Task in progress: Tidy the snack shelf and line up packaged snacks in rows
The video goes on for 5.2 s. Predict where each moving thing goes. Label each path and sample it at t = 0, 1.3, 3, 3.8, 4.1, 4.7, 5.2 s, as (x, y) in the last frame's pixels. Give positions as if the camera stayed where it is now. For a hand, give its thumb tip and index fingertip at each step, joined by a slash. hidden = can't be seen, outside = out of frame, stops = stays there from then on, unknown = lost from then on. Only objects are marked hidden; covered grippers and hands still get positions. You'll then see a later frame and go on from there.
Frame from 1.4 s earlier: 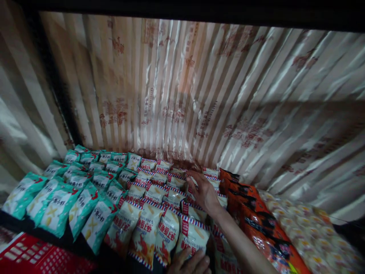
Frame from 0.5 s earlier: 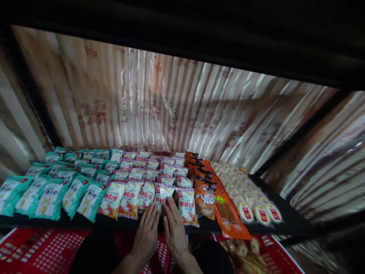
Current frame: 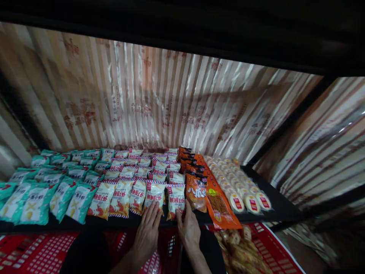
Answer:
left hand: (151, 226)/(163, 210) (151, 225)/(164, 212) (172, 221)/(178, 212) (172, 221)/(178, 211) (174, 222)/(179, 210) (173, 218)/(178, 210) (173, 215)/(177, 209)
right hand: (179, 209)/(186, 201) (177, 205)/(182, 195) (173, 174)/(171, 173) (170, 173)/(167, 174) (176, 164)/(173, 165) (174, 164)/(170, 164) (170, 163)/(168, 164)

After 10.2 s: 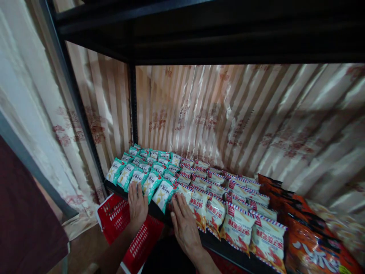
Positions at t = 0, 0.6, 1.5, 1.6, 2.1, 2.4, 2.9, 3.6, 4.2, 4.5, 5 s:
left hand: (144, 195)/(139, 183) (135, 186)/(131, 176) (134, 182)/(133, 172) (134, 182)/(133, 172) (134, 182)/(134, 172) (135, 182)/(135, 172) (120, 175)/(117, 165) (126, 173)/(123, 164) stops
right hand: (173, 213)/(172, 198) (151, 210)/(150, 195) (139, 189)/(140, 177) (140, 189)/(141, 177) (139, 189)/(142, 177) (141, 188)/(141, 176) (137, 187)/(136, 176) (136, 186)/(136, 175) (135, 185)/(137, 175) (136, 186)/(137, 175) (142, 191)/(141, 178)

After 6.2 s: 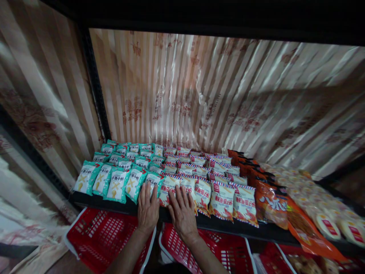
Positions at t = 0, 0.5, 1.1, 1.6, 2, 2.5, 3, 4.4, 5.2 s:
left hand: (156, 198)/(157, 187) (161, 198)/(157, 186) (155, 205)/(155, 191) (155, 201)/(156, 188) (157, 199)/(159, 190) (167, 196)/(164, 183) stops
right hand: (173, 205)/(169, 191) (172, 205)/(170, 192) (174, 207)/(172, 194) (173, 208)/(171, 195) (174, 207)/(171, 195) (180, 209)/(179, 194) (182, 207)/(181, 193) stops

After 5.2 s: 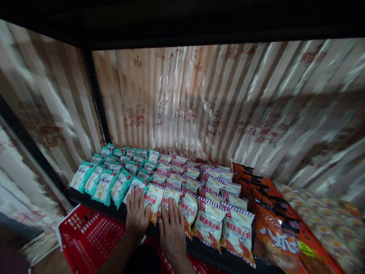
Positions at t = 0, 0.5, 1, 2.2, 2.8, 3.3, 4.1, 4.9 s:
right hand: (160, 219)/(161, 204) (155, 174)/(155, 168) (151, 159)/(149, 157) (152, 151)/(151, 150) (150, 151)/(151, 152) (150, 149)/(151, 150) (161, 162)/(158, 158) (182, 253)/(174, 231)

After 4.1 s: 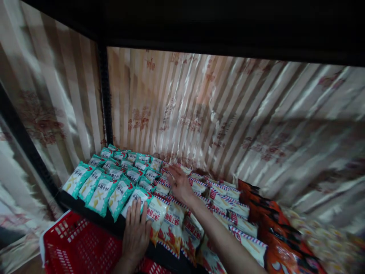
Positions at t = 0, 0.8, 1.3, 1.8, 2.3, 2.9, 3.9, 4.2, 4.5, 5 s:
white shrimp snack bag with striped edges: (249, 250) (249, 250) (249, 250) (249, 250) (249, 250) (249, 250) (248, 262) (245, 259) (242, 257) (243, 255)
white shrimp snack bag with striped edges: (219, 251) (219, 251) (219, 251) (219, 251) (219, 251) (221, 249) (219, 249) (218, 246) (214, 245) (215, 245)
left hand: (146, 219)/(146, 203) (148, 222)/(148, 205) (158, 227)/(157, 208) (172, 245)/(171, 223) (174, 245)/(173, 225) (181, 251)/(182, 229) outside/(235, 265) outside/(240, 263) outside/(235, 258) outside
right hand: (168, 174)/(164, 169) outside/(180, 260) outside/(176, 253) (188, 270)/(188, 251) (190, 273)/(189, 251) outside outside outside/(265, 268) outside/(260, 266) outside/(258, 265)

